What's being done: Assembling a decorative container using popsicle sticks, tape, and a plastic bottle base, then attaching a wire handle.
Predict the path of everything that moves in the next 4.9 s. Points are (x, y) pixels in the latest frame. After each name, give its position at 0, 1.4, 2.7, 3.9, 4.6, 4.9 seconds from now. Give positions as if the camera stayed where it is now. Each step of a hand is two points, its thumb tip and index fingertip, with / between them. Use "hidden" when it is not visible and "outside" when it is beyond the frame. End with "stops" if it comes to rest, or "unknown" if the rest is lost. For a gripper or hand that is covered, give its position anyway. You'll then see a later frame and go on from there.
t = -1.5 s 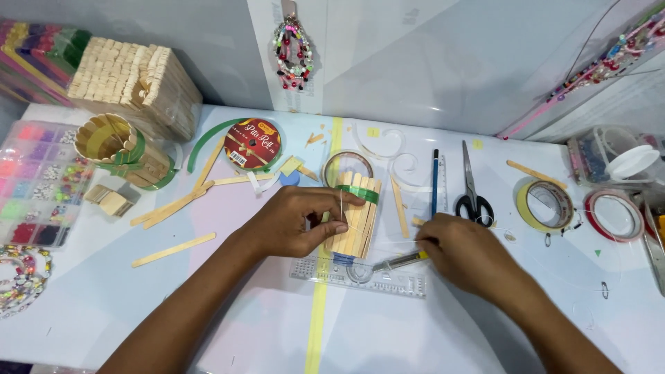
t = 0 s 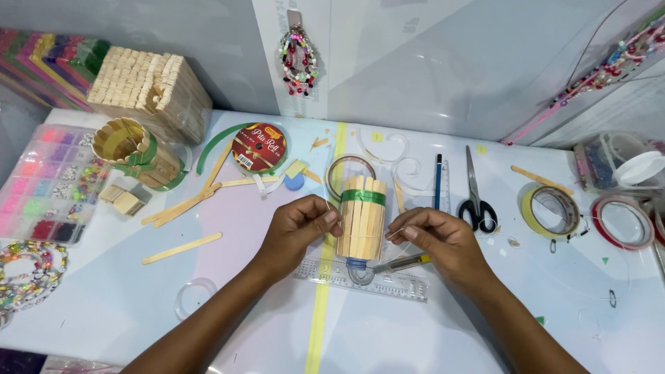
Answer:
popsicle-stick covered bottle with blue neck: (362, 220) (346, 233) (332, 184) (348, 210) stops
thin white wire: (366, 237) (360, 248) (337, 207) (347, 232) (340, 219) (356, 223)
left hand: (334, 212)/(340, 220) (333, 238)/(331, 244) (300, 137)/(308, 143) (306, 164)/(303, 170) (322, 158)/(326, 167) (357, 153)/(363, 156)
right hand: (406, 229)/(400, 234) (391, 233)/(389, 242) (379, 148)/(371, 162) (373, 239)/(378, 250) (369, 237)/(373, 245) (352, 234)/(354, 232)

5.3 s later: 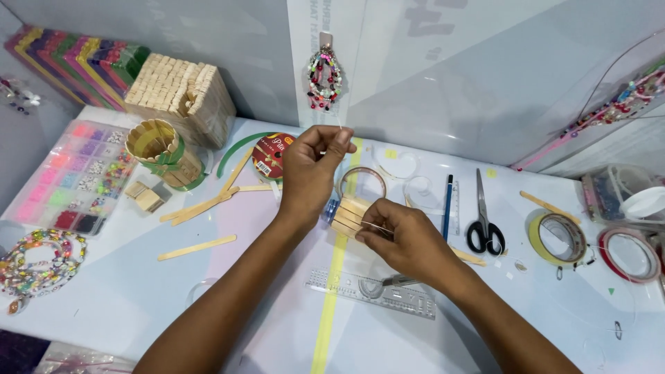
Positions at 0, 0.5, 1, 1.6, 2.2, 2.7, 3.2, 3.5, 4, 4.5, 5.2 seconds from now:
popsicle-stick covered bottle with blue neck: (350, 216) (359, 214) (358, 216) (376, 201) (358, 212) (352, 213) (347, 213) (341, 214) (339, 228) (351, 223) (349, 223)
thin white wire: (359, 218) (346, 205) (343, 208) (369, 209) (360, 222) (357, 242) (356, 223) (351, 223) (351, 247) (361, 236) (362, 237)
left hand: (347, 130)/(351, 131) (308, 147)/(310, 150) (333, 114)/(335, 114) (330, 188)/(335, 188) (329, 194)/(345, 195) (318, 183)/(326, 200) (314, 185)/(325, 193) (309, 174)/(319, 182) (320, 178)/(324, 187) (321, 178)/(325, 175) (335, 179)/(351, 181)
right hand: (365, 236)/(364, 228) (365, 235)/(373, 208) (365, 244)/(373, 199) (365, 224)/(396, 192) (343, 239)/(369, 204) (367, 255)/(384, 267) (396, 216)/(382, 227) (392, 225)/(383, 245) (390, 262)/(385, 284) (413, 229)/(403, 250) (406, 238)/(398, 259)

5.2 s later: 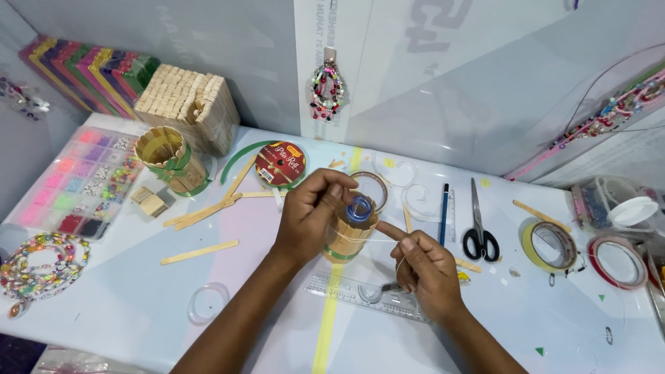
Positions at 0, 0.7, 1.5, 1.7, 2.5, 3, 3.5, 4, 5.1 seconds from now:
thin white wire: (364, 240) (369, 238) (382, 253) (384, 248) (391, 225) (364, 197) (350, 195) hidden (341, 251)
left hand: (339, 184)/(354, 186) (359, 217)/(345, 223) (361, 216)/(340, 221) (362, 214)/(338, 222) (364, 219)/(349, 227) (360, 226)/(342, 231) (359, 231)/(342, 237) (362, 244)/(349, 241) (356, 230)/(341, 233)
right hand: (406, 241)/(398, 262) (402, 236)/(387, 245) (411, 283)/(426, 305) (423, 269)/(453, 289) (421, 215)/(432, 232) (363, 177)/(374, 187) (342, 184)/(344, 195) (335, 200)/(335, 212) (330, 200)/(333, 207)

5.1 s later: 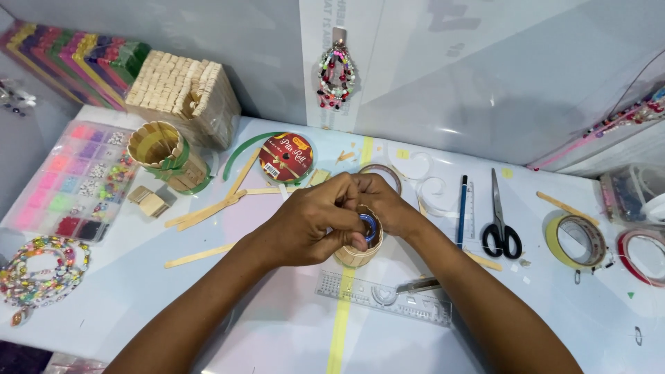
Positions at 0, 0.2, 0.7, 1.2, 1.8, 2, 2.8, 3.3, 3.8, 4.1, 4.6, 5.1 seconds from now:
thin white wire: (353, 257) (355, 256) (361, 260) (344, 221) (348, 219) (347, 220) (359, 209) (368, 209) (358, 274) (358, 273) (366, 276) (392, 333)
left hand: (371, 239)/(353, 241) (371, 240)/(355, 240) (372, 246)/(356, 240) (375, 252)/(351, 193) (346, 239)/(340, 218) (339, 236)/(339, 225) (344, 234)/(340, 216) (327, 247)/(336, 224) (339, 272)/(335, 250) (340, 271)/(336, 257) (329, 278)/(325, 278) (385, 298)/(391, 304)
right hand: (339, 199)/(343, 206) (336, 195)/(336, 206) (337, 189)/(344, 210) (334, 193)/(342, 212) (340, 196)/(348, 211) (340, 196)/(348, 210) (344, 185)/(344, 202) (361, 182)/(360, 202) (378, 180)/(377, 202) (380, 186)/(379, 205) (433, 205)/(422, 223) (377, 354)/(389, 338)

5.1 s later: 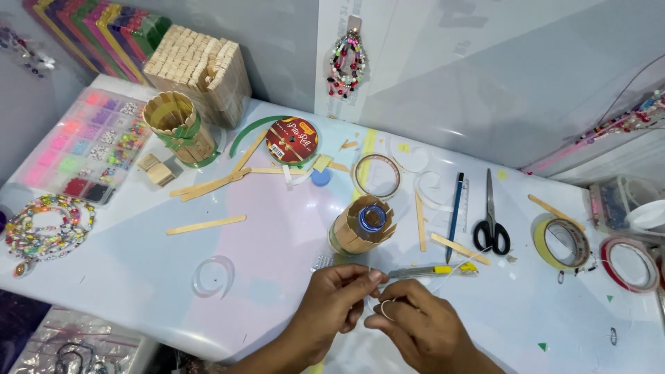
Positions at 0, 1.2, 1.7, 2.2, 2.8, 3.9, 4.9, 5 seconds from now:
thin white wire: (384, 305) (373, 274) (422, 280) (407, 241) (422, 275) (408, 270) (386, 290) (385, 291)
left hand: (380, 273)/(386, 281) (384, 346)/(380, 348) (331, 316)/(340, 313) (280, 269)/(293, 276) (340, 279)/(343, 278) (395, 284)/(396, 273) (380, 295)/(380, 293) (381, 298)/(382, 300)
right hand: (370, 323)/(382, 309) (368, 301)/(356, 306) (491, 263)/(471, 254) (509, 221)/(500, 221) (519, 257)/(525, 239) (412, 283)/(405, 284) (397, 285)/(395, 278) (394, 285)/(406, 283)

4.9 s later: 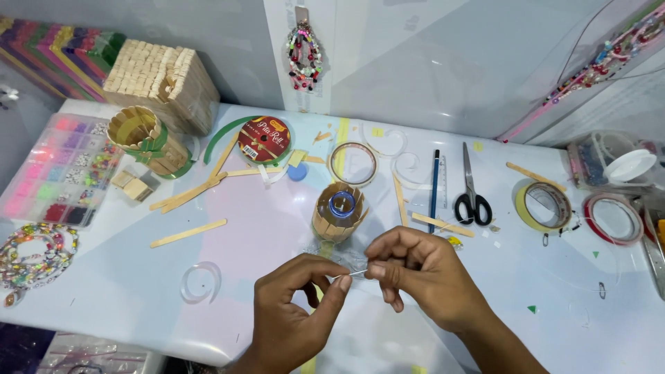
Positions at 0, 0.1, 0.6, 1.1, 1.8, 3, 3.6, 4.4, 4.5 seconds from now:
thin white wire: (355, 273) (354, 274) (345, 273) (337, 268) (369, 278) (362, 270) (332, 258) (356, 246) (360, 244)
left hand: (347, 278)/(347, 277) (348, 282)/(349, 284) (347, 280)/(349, 283) (348, 282)/(352, 279) (340, 273)/(352, 262) (353, 266)/(360, 271) (335, 269)/(337, 276) (340, 263)/(348, 244) (348, 276)/(350, 251)
right hand: (368, 267)/(367, 261) (365, 268)/(377, 264) (353, 286)/(346, 274) (355, 277)/(347, 271) (365, 280)/(361, 275) (373, 283)/(373, 276) (357, 273)/(354, 271) (355, 269)/(354, 272) (358, 266)/(357, 263)

